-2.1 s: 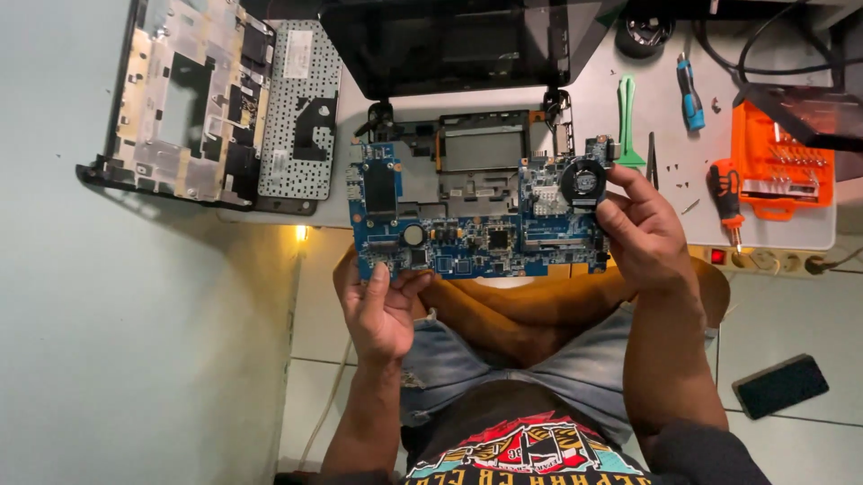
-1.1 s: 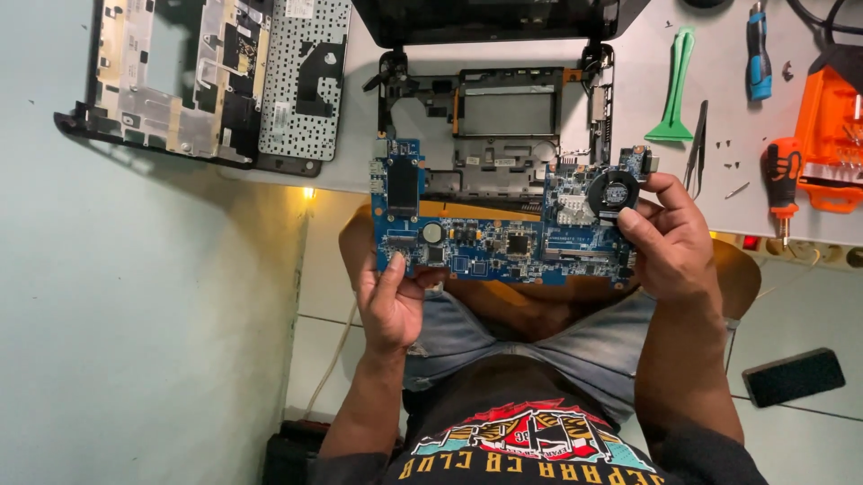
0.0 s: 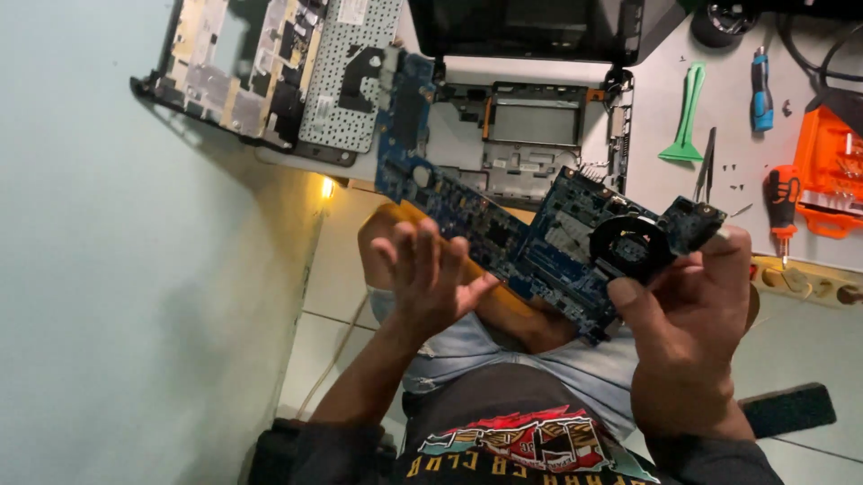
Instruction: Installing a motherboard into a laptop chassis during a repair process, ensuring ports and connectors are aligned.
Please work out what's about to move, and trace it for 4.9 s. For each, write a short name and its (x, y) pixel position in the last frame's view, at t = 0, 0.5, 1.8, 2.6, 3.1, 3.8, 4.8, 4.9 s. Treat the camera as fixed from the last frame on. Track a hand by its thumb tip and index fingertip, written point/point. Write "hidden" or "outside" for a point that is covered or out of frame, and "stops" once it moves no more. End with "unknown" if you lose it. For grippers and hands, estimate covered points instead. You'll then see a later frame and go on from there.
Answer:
blue laptop motherboard: (510, 240) (428, 245) (525, 161) stops
left hand: (493, 280)/(450, 247) (431, 262)/(412, 219) (391, 106)/(399, 104) (419, 112)/(417, 94) (424, 113)/(417, 93) (401, 119)/(414, 99) stops
right hand: (617, 287)/(672, 254) (493, 305)/(512, 232) (546, 211)/(541, 142) (540, 201)/(533, 133) (550, 209)/(540, 135) (547, 205)/(542, 134) (543, 195)/(542, 146) (544, 197)/(545, 147)

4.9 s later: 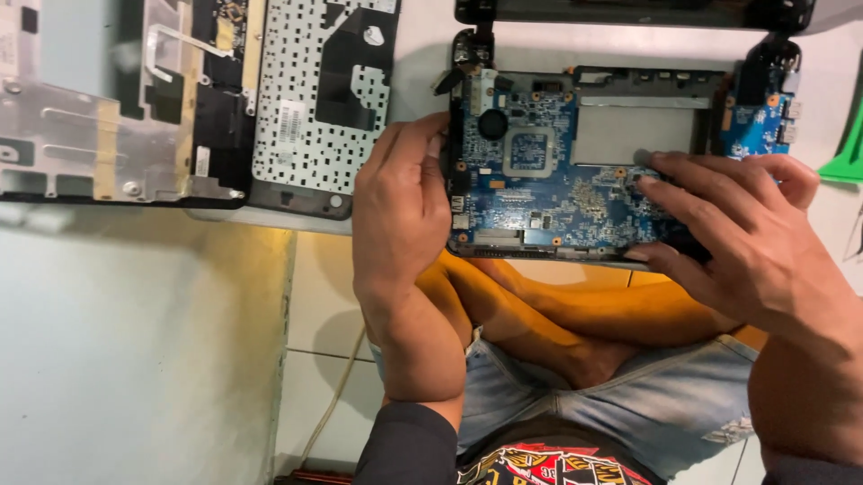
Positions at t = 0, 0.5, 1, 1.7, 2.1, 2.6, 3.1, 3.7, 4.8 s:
blue laptop motherboard: (611, 189) (613, 190) (613, 183) (614, 188) (609, 184) (604, 217) (648, 240) (677, 256) (628, 242)
open black laptop chassis with screen: (626, 75) (624, 74) (605, 70) (589, 74) (594, 71) (600, 99) (641, 120) stops
left hand: (424, 152)/(447, 121) (458, 145)/(447, 124) (460, 135)/(444, 111) (465, 130)/(441, 104) (469, 132)/(446, 105) (451, 141)/(447, 119) (652, 257)/(641, 195) (708, 266)/(692, 216) (422, 202)/(416, 176)
right hand: (639, 253)/(648, 181) (636, 252)/(646, 180) (721, 214)/(795, 145) (736, 209)/(782, 158) (744, 204)/(778, 161) (773, 230)/(805, 187) (742, 291)/(790, 245) (734, 344)/(784, 289) (728, 322)/(785, 258)

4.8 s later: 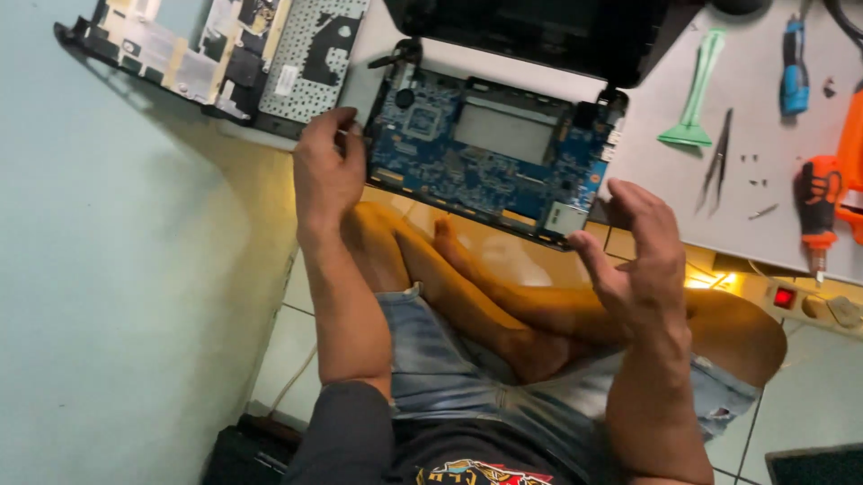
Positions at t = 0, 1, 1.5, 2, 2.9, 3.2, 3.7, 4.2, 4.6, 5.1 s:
blue laptop motherboard: (485, 162) (517, 205) (522, 206) (527, 207) (533, 212) (521, 205) (519, 206) (515, 208) (517, 209) (531, 226)
open black laptop chassis with screen: (512, 86) (499, 111) (498, 109) (501, 105) (455, 76) (452, 78) (445, 82) (454, 81) (463, 87) (462, 92)
left hand: (352, 128)/(353, 113) (370, 106)/(377, 105) (375, 124)/(380, 105) (377, 112)/(381, 107) (356, 83)/(355, 91) (362, 90)/(360, 92) (370, 99)/(369, 97) (374, 98)/(371, 99) (386, 106)/(381, 97) (380, 117)/(387, 96)
right hand: (569, 239)/(609, 184) (635, 204)/(658, 170) (635, 193)/(656, 162) (638, 190)/(661, 160) (612, 224)/(642, 170) (493, 264)/(500, 165) (485, 261)/(487, 170) (484, 259)/(482, 170) (487, 256)/(483, 177) (505, 268)/(495, 186)

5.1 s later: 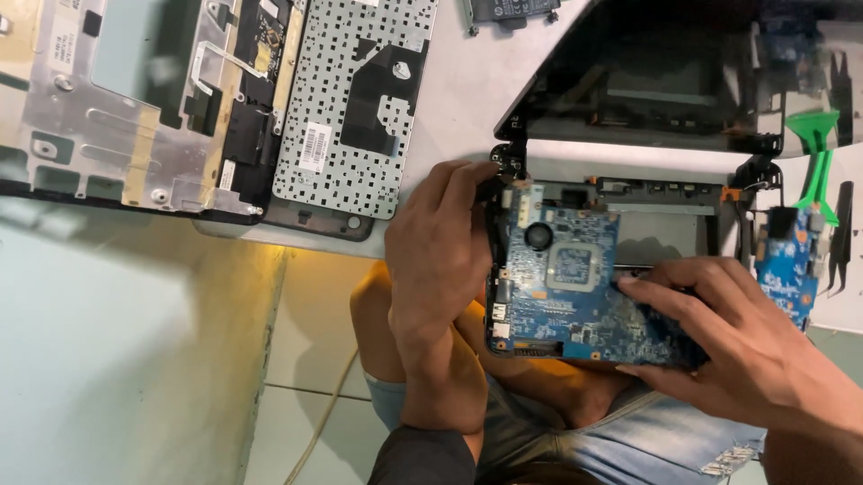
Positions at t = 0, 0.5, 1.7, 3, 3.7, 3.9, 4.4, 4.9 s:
blue laptop motherboard: (641, 304) (645, 316) (648, 325) (647, 327) (688, 345) (742, 329) (789, 285) (774, 293)
left hand: (480, 198)/(493, 171) (475, 200)/(493, 170) (461, 199)/(478, 172) (484, 216)/(515, 200) (539, 324)/(531, 224) (529, 305)/(526, 214) (550, 264)/(530, 206) (591, 311)/(632, 291)
right hand: (640, 372)/(629, 278) (651, 382)/(625, 292) (652, 391)/(626, 298) (653, 390)/(627, 302) (677, 415)/(674, 330) (710, 376)/(742, 329) (755, 284)/(774, 308) (714, 284)/(737, 297)

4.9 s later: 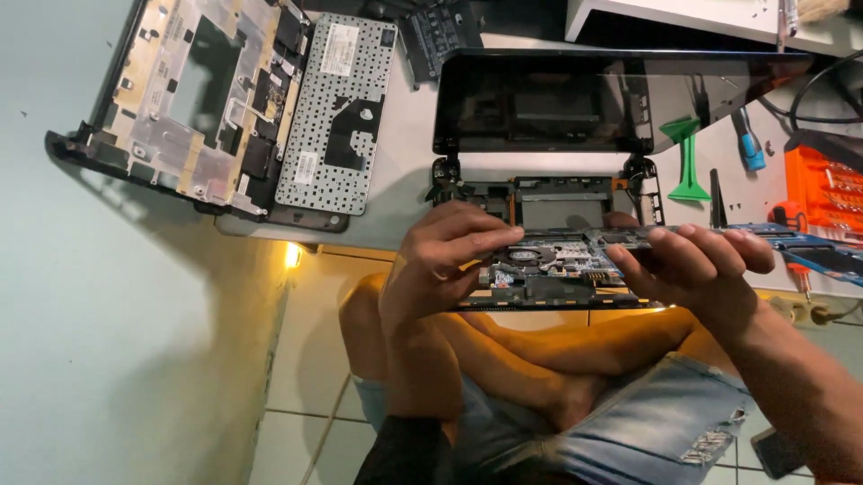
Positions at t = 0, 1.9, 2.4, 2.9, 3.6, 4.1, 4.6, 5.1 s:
blue laptop motherboard: (654, 248) (608, 295) (610, 307) (649, 259) (710, 319) (737, 329) (750, 219) (702, 206)
open black laptop chassis with screen: (545, 182) (545, 182) (545, 182) (545, 182) (545, 182) (527, 193) (541, 210) (594, 209)
left hand: (498, 256)/(516, 230) (447, 264)/(465, 250) (447, 264)/(462, 248) (464, 222)/(469, 225) (465, 244)/(418, 188) (476, 170)/(457, 152) (507, 284)/(480, 278) (628, 298)/(577, 248)

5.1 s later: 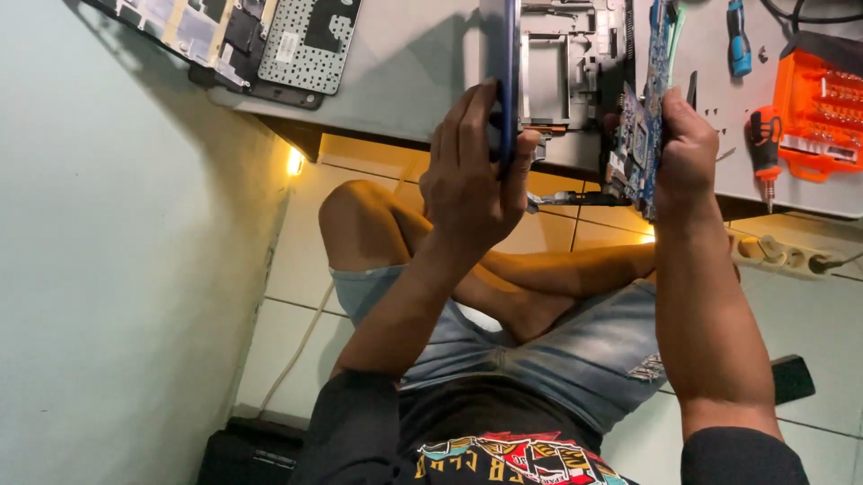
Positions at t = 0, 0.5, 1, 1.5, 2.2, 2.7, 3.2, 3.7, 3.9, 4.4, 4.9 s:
blue laptop motherboard: (655, 94) (637, 103) (648, 90) (636, 83) (610, 92) (596, 103) (587, 108) (591, 113) (592, 107) (621, 112) (630, 106)
open black laptop chassis with screen: (537, 84) (517, 92) (506, 91) (521, 90) (532, 99) (521, 104) (518, 105) (514, 113) (514, 108) (517, 106) (525, 106)
left hand: (526, 137)/(486, 89) (486, 155)/(454, 110) (535, 233)/(504, 195) (529, 202)/(512, 185) (531, 226)/(519, 203) (525, 228)/(525, 186) (522, 231)/(525, 183) (528, 228)/(524, 182) (523, 218)/(522, 177) (532, 227)/(518, 195) (518, 213)/(520, 191)
right hand: (670, 97)/(634, 91) (662, 94)/(633, 96) (686, 74)/(679, 108) (675, 78)/(662, 108) (649, 73)/(633, 88) (618, 95)/(623, 76) (585, 184)/(620, 108) (570, 220)/(577, 186) (575, 212)/(577, 183) (638, 188)/(644, 174) (648, 186)/(660, 178)

